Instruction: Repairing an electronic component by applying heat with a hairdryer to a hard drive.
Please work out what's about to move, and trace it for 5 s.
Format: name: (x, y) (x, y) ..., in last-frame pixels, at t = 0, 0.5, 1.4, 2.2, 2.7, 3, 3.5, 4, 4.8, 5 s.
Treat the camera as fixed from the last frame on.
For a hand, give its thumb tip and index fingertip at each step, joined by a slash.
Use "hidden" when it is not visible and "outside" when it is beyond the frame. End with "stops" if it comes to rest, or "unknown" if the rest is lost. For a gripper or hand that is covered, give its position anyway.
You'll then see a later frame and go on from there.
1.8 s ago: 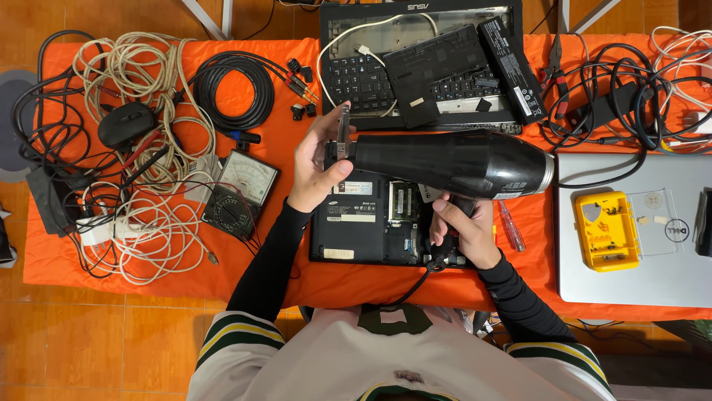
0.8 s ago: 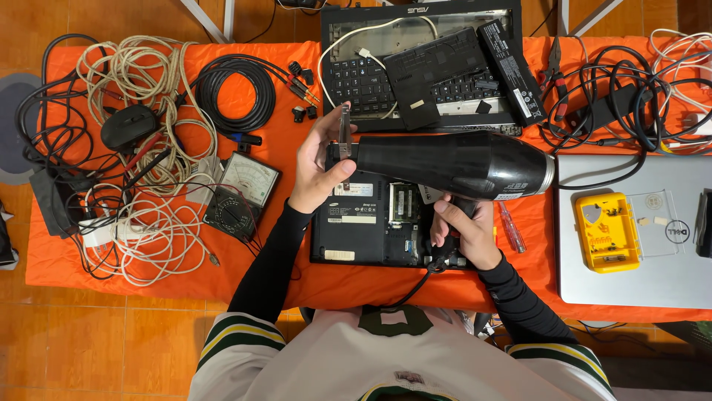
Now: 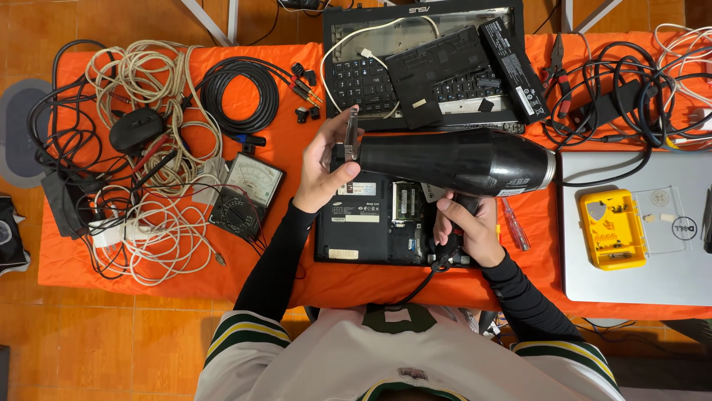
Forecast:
black hair dryer: (459, 160) (458, 160) (458, 160) (463, 157) (461, 157) (462, 157) (471, 151) (465, 148) (469, 145) (496, 160)
dark gray hard drive in caddy: (350, 135) (352, 136) (353, 136) (342, 136) (326, 131) (339, 138) (349, 129) (372, 101) (439, 71) (457, 72)
left hand: (357, 167)/(352, 110) (358, 168)/(354, 111) (359, 170)/(355, 111) (361, 165)/(330, 106) (322, 156)/(311, 94) (321, 150)/(348, 121) (325, 132)/(335, 115) (354, 111)/(364, 100) (421, 72)/(421, 51) (439, 73)/(446, 53)
right hand: (444, 203)/(448, 202) (444, 202)/(447, 201) (442, 202)/(447, 200) (446, 198)/(450, 196) (446, 198)/(449, 195) (446, 198)/(450, 196) (452, 193)/(454, 190) (446, 191)/(449, 188) (452, 192)/(456, 188) (470, 205)/(475, 200)

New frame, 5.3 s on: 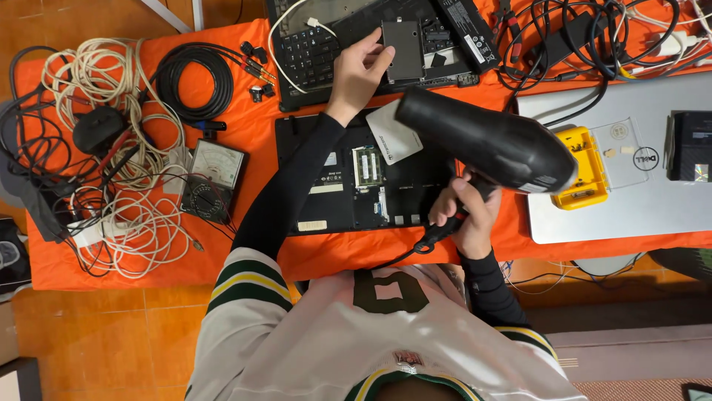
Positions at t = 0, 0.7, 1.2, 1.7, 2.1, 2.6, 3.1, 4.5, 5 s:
black hair dryer: (489, 141) (523, 150) (517, 156) (429, 100) (395, 88) (402, 86) (401, 105) (410, 109) (410, 110)
dark gray hard drive in caddy: (402, 50) (386, 53) stops
silver SSD with label: (393, 131) (393, 131) (370, 108) (272, 92) (269, 104) (274, 101) (277, 102) stops
left hand: (390, 51)/(385, 28) (405, 157)/(365, 95) (380, 141)/(356, 82) (264, 115)/(283, 72) (284, 131)/(253, 68) (303, 126)/(249, 72) (307, 130)/(254, 76) (256, 114)/(269, 82) (290, 129)/(278, 90)
right hand: (458, 183)/(462, 177) (486, 189)/(490, 185) (481, 191)/(484, 189) (412, 150)/(417, 146) (398, 142)/(396, 132) (404, 137)/(403, 127) (400, 156)/(397, 150) stops

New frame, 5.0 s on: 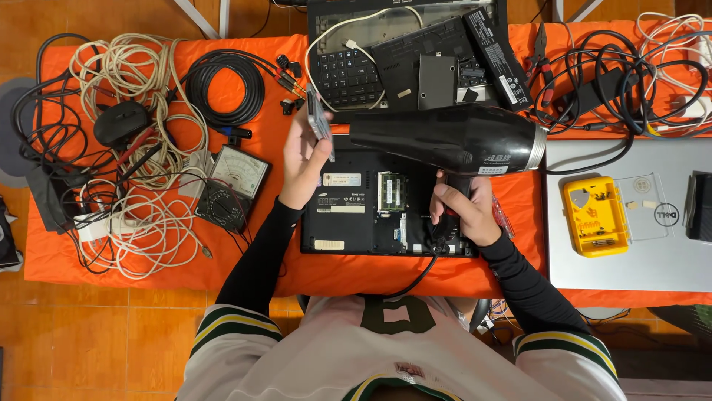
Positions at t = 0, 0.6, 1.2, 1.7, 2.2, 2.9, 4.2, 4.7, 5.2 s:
silver SSD with label: (318, 120) (311, 111) (301, 116) (301, 118) (301, 121) (300, 120) (309, 122) (316, 122) (316, 123)
left hand: (327, 143)/(319, 103) (331, 132)/(293, 91) (291, 126)/(307, 101) (286, 126)/(308, 101) (283, 126)/(311, 103) (281, 125)/(307, 100) (309, 133)/(308, 99) (328, 145)/(305, 102) (331, 145)/(305, 102)

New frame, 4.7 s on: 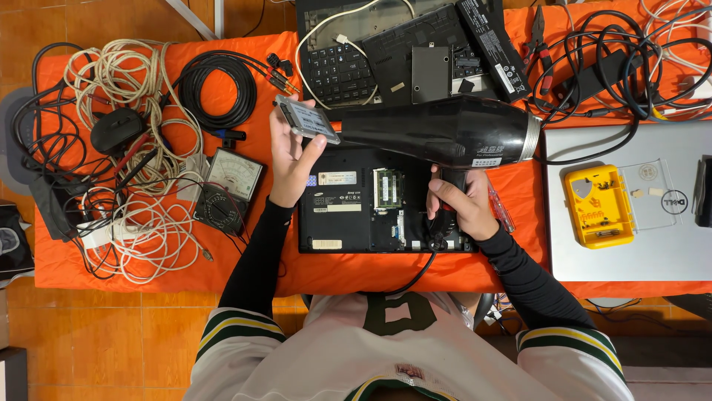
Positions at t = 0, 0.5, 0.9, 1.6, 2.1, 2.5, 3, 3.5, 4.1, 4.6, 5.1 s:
silver SSD with label: (307, 119) (307, 119) (308, 119) (309, 120) (310, 121) (312, 120) (315, 122) (327, 128) stops
left hand: (321, 141)/(295, 99) (324, 142)/(295, 99) (324, 142)/(296, 99) (323, 143)/(298, 99) (325, 142)/(300, 98) (325, 142)/(300, 99) (329, 142)/(311, 98) (338, 149)/(323, 104) (334, 150)/(323, 106) (334, 151)/(324, 113) (332, 153)/(327, 117)

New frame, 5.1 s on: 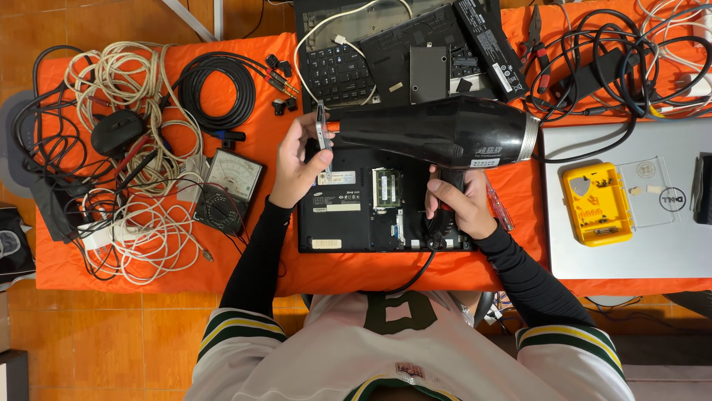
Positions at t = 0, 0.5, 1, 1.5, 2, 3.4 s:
black hair dryer: (443, 131) (443, 131) (447, 131) (442, 125) (352, 80) (194, 76)
silver SSD with label: (323, 131) (324, 134) (304, 123) (294, 114) (163, 117) (268, 105)
left hand: (331, 153)/(326, 117) (329, 151)/(328, 118) (294, 141)/(301, 99) (286, 131)/(278, 86) (174, 139)/(141, 120) (294, 132)/(238, 102)
right hand: (433, 183)/(431, 175) (433, 184)/(431, 176) (436, 183)/(434, 174) (441, 177)/(435, 164) (372, 111)/(374, 112) (314, 98)/(305, 110)

